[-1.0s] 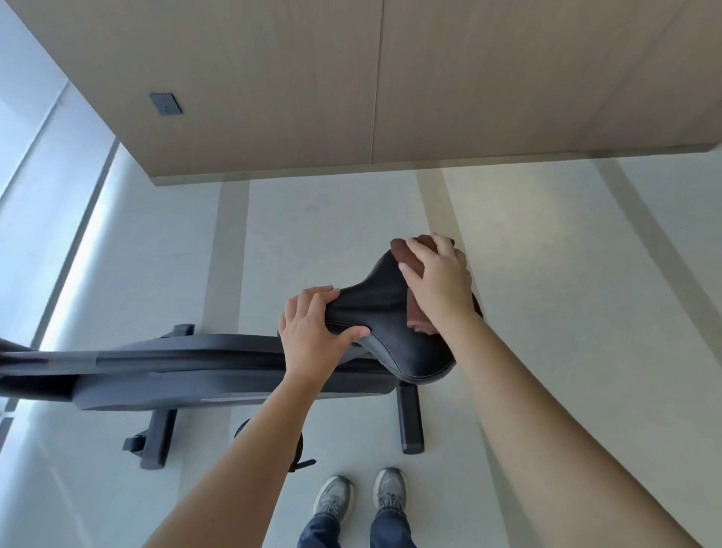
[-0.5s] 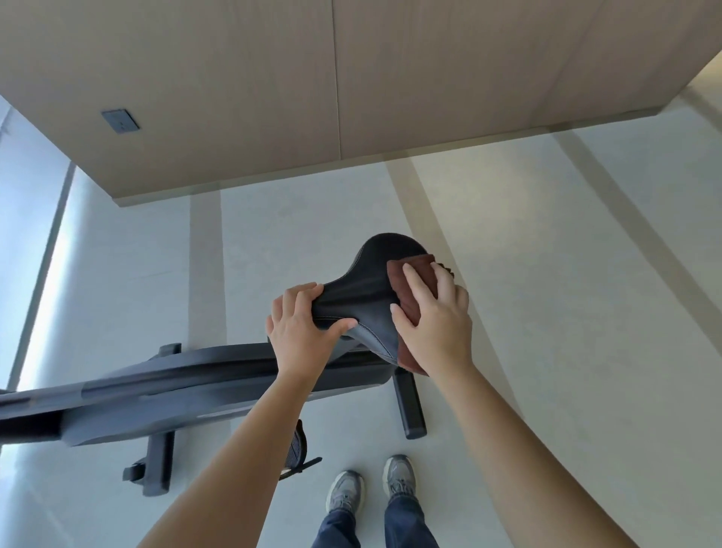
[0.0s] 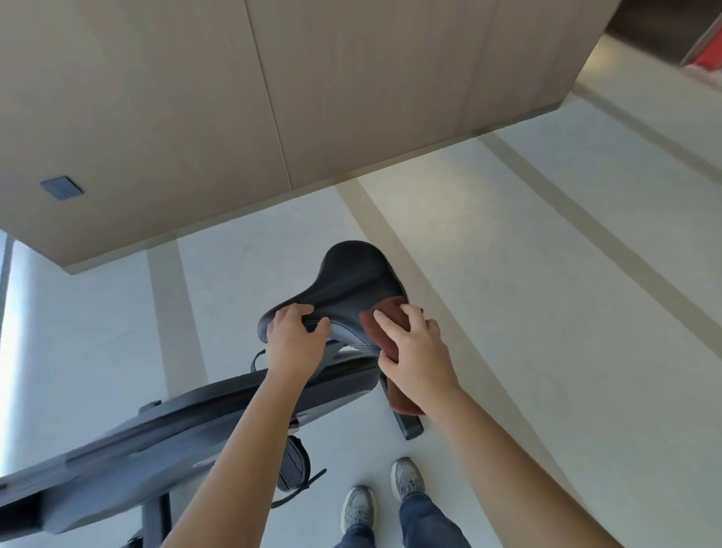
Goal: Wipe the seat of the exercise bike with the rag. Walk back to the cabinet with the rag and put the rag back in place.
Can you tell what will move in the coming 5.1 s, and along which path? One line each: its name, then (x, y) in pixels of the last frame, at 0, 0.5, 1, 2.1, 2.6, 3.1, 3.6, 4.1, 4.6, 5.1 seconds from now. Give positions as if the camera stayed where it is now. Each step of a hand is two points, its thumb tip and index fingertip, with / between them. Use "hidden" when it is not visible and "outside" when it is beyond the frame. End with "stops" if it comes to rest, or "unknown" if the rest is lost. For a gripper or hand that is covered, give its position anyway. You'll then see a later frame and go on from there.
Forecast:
dark brown rag: (394, 348) (563, 386) outside outside outside outside outside outside outside outside
left hand: (323, 316)/(311, 303) (493, 332)/(489, 302) outside outside outside outside outside outside outside outside
right hand: (382, 345)/(378, 306) (543, 366)/(549, 318) outside outside outside outside outside outside outside outside

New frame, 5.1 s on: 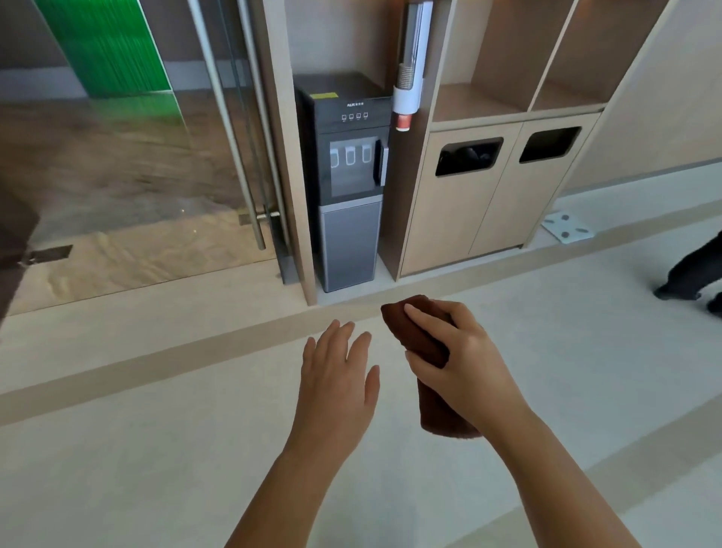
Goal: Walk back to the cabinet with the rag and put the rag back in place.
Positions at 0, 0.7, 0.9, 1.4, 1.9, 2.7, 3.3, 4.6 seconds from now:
dark brown rag: (433, 363) (462, 146) (443, 122) (386, 46) outside outside outside outside
left hand: (380, 355)/(370, 316) (437, 134)/(430, 119) (410, 109)/(404, 96) (357, 33)/(353, 17) outside outside outside outside
right hand: (407, 351)/(405, 302) (447, 140)/(446, 115) (430, 119)/(427, 96) (374, 42)/(375, 16) outside outside outside outside

